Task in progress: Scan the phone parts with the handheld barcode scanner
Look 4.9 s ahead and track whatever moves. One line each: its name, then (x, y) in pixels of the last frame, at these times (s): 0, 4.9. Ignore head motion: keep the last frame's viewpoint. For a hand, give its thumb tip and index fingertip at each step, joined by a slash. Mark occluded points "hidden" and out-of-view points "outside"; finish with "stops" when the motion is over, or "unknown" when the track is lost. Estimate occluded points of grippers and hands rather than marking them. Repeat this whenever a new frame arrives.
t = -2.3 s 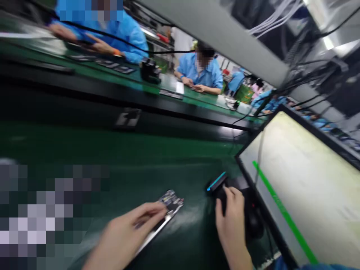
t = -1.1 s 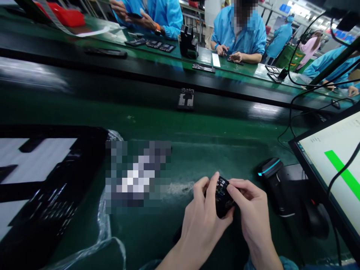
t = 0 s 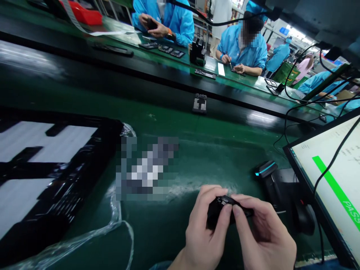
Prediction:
black handheld barcode scanner: (268, 174) (241, 184)
phone chassis with circuit board: (224, 210) (227, 217)
left hand: (222, 204)/(226, 195) (209, 152)/(211, 139)
right hand: (236, 208)/(238, 207) (242, 193)/(233, 189)

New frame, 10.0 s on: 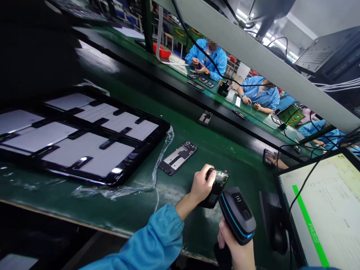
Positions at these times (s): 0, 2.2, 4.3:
black handheld barcode scanner: hidden (241, 217) (246, 192)
phone chassis with circuit board: (215, 188) (223, 189) hidden
left hand: (214, 171)/(215, 173) (221, 180)/(222, 180) unknown

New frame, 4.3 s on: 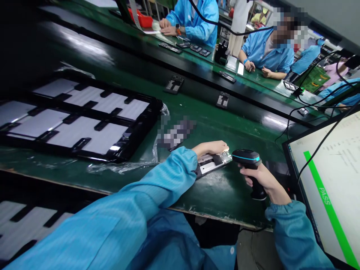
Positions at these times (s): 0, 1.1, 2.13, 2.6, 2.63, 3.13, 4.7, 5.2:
black handheld barcode scanner: (248, 160) (245, 169) (246, 174) (235, 158) (234, 157) (234, 158) (242, 165) (239, 168)
phone chassis with circuit board: hidden (209, 166) (209, 169) (207, 171) (207, 170) (206, 171) (222, 184) (222, 184)
right hand: (240, 171)/(241, 167) (238, 180)/(243, 183) (238, 185)/(241, 187) (229, 170)/(232, 170) (229, 169)/(231, 170) (228, 169)/(232, 171) (236, 171)/(231, 165) (232, 174)/(230, 168)

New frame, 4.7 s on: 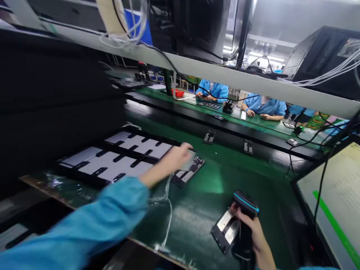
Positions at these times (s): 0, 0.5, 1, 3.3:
black handheld barcode scanner: (246, 205) (243, 208) (245, 209) (255, 217)
phone chassis with circuit board: (226, 229) (226, 229) (226, 229) (239, 190)
right hand: (239, 213)/(235, 205) (236, 216)/(234, 210) (240, 215)/(237, 206) (237, 222)/(247, 210)

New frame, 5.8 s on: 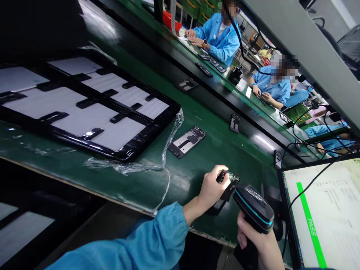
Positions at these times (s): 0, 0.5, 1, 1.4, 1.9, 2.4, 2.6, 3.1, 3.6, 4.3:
black handheld barcode scanner: (254, 209) (262, 208) (256, 200) (253, 196) (255, 197) (253, 197) (253, 197) (253, 200) (252, 196) (243, 184)
phone chassis with circuit board: (224, 192) (219, 198) (215, 193) stops
left hand: (226, 175)/(227, 170) (232, 176)/(235, 166) (226, 201)/(232, 183) (225, 201)/(231, 181) (225, 201)/(230, 181) (225, 200)/(229, 181) (225, 200)/(229, 181) (225, 200)/(230, 180) (226, 198)/(230, 183) (228, 199)/(230, 183)
right hand: (239, 219)/(238, 225) (248, 216)/(245, 215) (249, 208)/(251, 219) (247, 203)/(249, 211) (249, 204)/(250, 214) (247, 203)/(244, 206) (247, 204)/(242, 203) (247, 206)/(240, 203) (245, 204)/(246, 211) (235, 193)/(240, 200)

